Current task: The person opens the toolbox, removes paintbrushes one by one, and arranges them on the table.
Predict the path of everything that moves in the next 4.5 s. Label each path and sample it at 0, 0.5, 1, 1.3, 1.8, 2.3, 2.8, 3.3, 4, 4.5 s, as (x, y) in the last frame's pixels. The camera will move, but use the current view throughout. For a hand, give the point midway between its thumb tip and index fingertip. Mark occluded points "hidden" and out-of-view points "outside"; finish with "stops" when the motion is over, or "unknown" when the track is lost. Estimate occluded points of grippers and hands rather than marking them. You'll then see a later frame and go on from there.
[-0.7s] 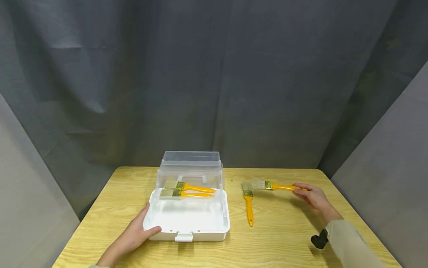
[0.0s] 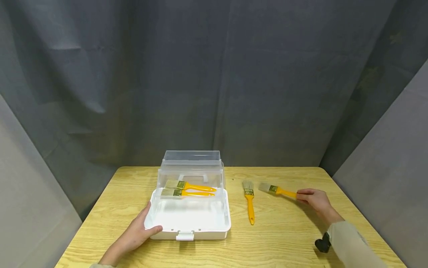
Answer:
yellow-handled paintbrush: (280, 191) (276, 198) (272, 200) (269, 200) (267, 201) stops
right hand: (300, 192) (292, 204) (284, 207) (280, 209) (277, 209) (278, 211) (274, 204) (247, 187) (219, 182) (214, 185)

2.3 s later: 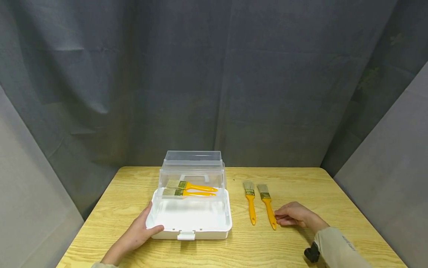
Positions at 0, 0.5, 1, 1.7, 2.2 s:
right hand: (279, 211) (275, 204) (248, 188) (220, 182) (215, 185)

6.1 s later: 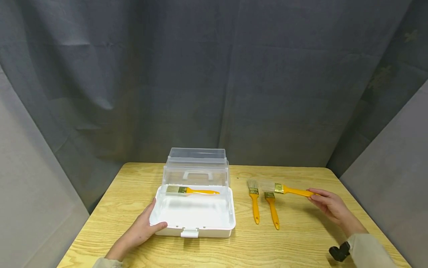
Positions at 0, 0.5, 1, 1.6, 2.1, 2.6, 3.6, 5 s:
yellow-handled paintbrush: (286, 190) (299, 193) (300, 196) (292, 202) (287, 201) stops
right hand: (314, 191) (327, 195) (320, 201) (305, 211) (296, 212) (296, 212) (300, 212) (223, 186)

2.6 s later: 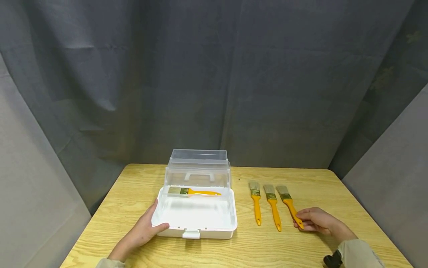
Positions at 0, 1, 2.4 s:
right hand: (298, 214) (302, 214) (225, 187)

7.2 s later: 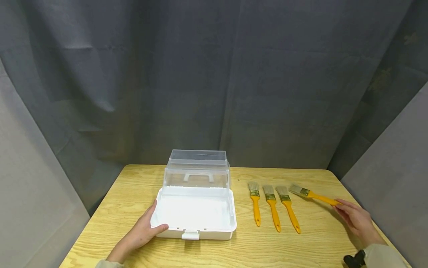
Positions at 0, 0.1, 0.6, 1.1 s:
yellow-handled paintbrush: (312, 195) (312, 196) (309, 200) (305, 202)
right hand: (339, 200) (338, 201) (328, 211) (317, 216)

